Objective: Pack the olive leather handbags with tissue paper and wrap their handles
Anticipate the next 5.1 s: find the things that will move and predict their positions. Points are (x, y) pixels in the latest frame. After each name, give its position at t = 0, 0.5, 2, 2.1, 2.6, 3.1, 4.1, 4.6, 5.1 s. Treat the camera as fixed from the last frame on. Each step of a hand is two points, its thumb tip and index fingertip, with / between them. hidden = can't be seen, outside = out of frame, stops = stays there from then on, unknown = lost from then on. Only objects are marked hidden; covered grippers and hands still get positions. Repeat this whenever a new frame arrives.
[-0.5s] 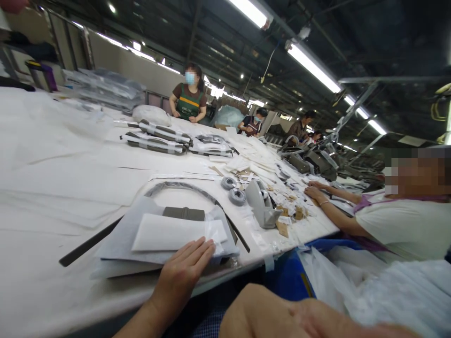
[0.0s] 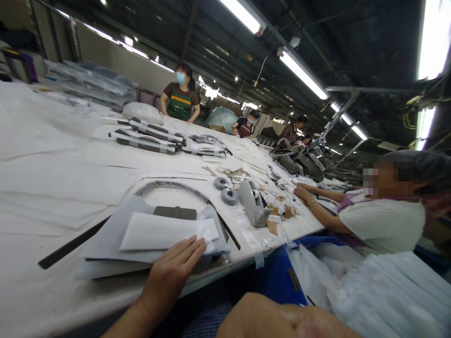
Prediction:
left hand: (191, 259)/(206, 244) (195, 257)/(206, 245) (197, 256)/(204, 246) (196, 255)/(203, 244) (197, 258)/(208, 247) (199, 256)/(208, 247) (205, 247)/(200, 247) unknown

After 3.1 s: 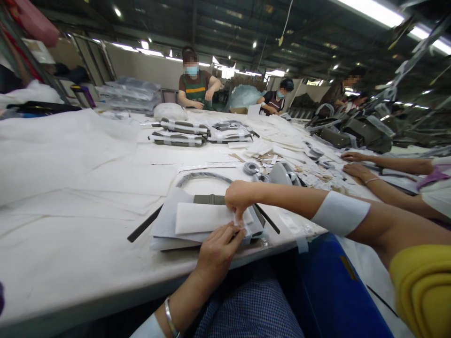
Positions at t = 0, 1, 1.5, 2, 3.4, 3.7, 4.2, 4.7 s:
olive handbag wrapped in tissue and foam: (209, 219) (209, 219) (209, 219) (209, 219) (230, 211) (225, 204) (220, 200) (219, 195)
white tissue paper strip: (302, 241) (302, 241) (302, 241) (302, 241) (302, 241) (302, 241) (295, 222) (268, 261)
left hand: (239, 239)/(247, 232) (244, 231)/(239, 231) unknown
right hand: (238, 226)/(240, 212) (237, 217)/(222, 195) (228, 201)/(223, 199) (236, 220)/(231, 204) (250, 238)/(250, 225) (239, 232)/(234, 213) (286, 222)/(284, 217) (262, 244)/(260, 243)

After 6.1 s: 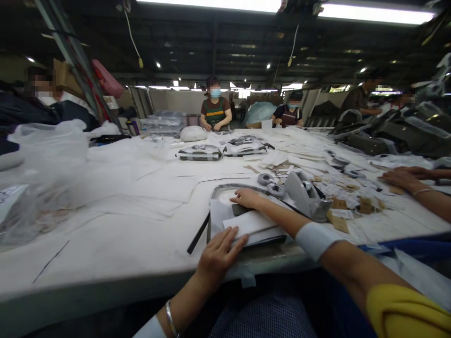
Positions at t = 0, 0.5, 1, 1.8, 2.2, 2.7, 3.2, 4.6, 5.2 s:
white tissue paper strip: (247, 276) (238, 271) (234, 269) (239, 258) (241, 258) (241, 261) (243, 255) (250, 271) (244, 279)
left hand: (235, 246)/(247, 237) (237, 253)/(250, 241) (237, 251)/(244, 236) (236, 254)/(238, 235) (235, 255)/(239, 238) (235, 255)/(240, 240) (240, 257)/(241, 237) (247, 259)/(245, 235) (240, 252)/(245, 237)
right hand: (230, 200)/(233, 197) (218, 193)/(222, 194) (225, 207)/(221, 206) (245, 240)/(238, 241) (229, 211)/(233, 216) (249, 247)/(238, 235) (251, 275)/(241, 273) (256, 257)/(247, 258) (257, 282)/(244, 277)

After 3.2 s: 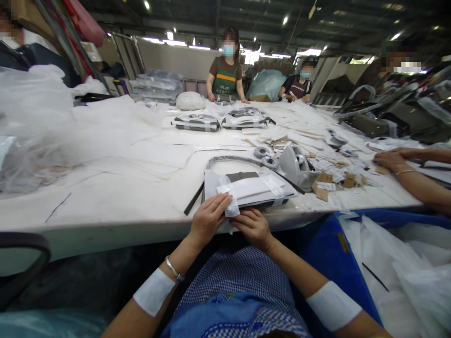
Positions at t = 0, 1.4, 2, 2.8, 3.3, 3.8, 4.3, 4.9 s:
white tissue paper strip: (232, 210) (236, 221) (231, 228) (233, 223) (230, 199) (233, 200) stops
piece of clear tape: hidden hidden hidden hidden hidden hidden (306, 162) (323, 171)
right hand: (237, 226)/(229, 224) (243, 212)/(235, 211) (242, 231)/(231, 227) (245, 222)/(235, 223) (229, 195)/(230, 193) (230, 189)/(229, 188) (304, 154)/(303, 158) (327, 158)/(323, 163)

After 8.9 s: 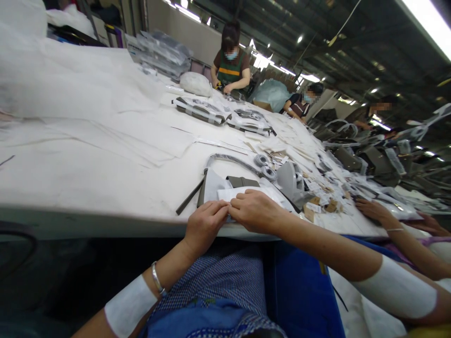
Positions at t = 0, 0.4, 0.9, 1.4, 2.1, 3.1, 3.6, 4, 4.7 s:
olive handbag wrapped in tissue and foam: (243, 195) (243, 195) (243, 195) (243, 195) (243, 195) (243, 195) (243, 195) (247, 195) (259, 191)
white tissue paper strip: (233, 209) (233, 209) (233, 209) (233, 209) (233, 209) (233, 209) (233, 209) (230, 197) hidden
piece of clear tape: (229, 208) (230, 212) (229, 204) (226, 201) (230, 197) (240, 199) (240, 199) (237, 192) hidden
left hand: (228, 212)/(230, 208) (232, 221)/(233, 209) (232, 215)/(231, 209) stops
right hand: (235, 212)/(235, 214) (235, 212)/(234, 211) (235, 204)/(239, 208) (231, 201)/(233, 198) (220, 182)/(224, 179) (228, 194)/(220, 175) (244, 173)/(239, 170) (281, 201)/(277, 195) (294, 192)/(285, 188)

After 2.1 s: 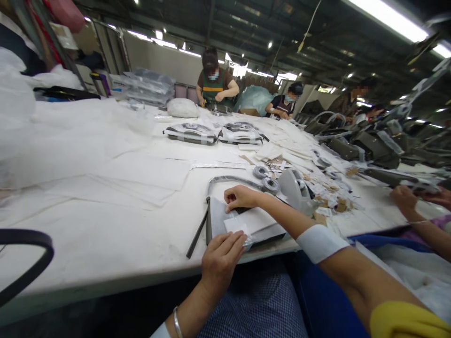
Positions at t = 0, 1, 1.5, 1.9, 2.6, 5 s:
olive handbag wrapped in tissue and foam: (247, 221) (247, 221) (247, 221) (253, 219) (266, 216) (245, 130)
white tissue paper strip: (246, 239) (246, 239) (246, 239) (238, 226) hidden hidden
piece of clear tape: (238, 227) (249, 230) (249, 230) (244, 221) hidden hidden
right hand: (224, 211)/(228, 205) (235, 225)/(224, 202) (247, 198)/(241, 194) (290, 219)/(284, 213) (301, 208)/(292, 205) unknown

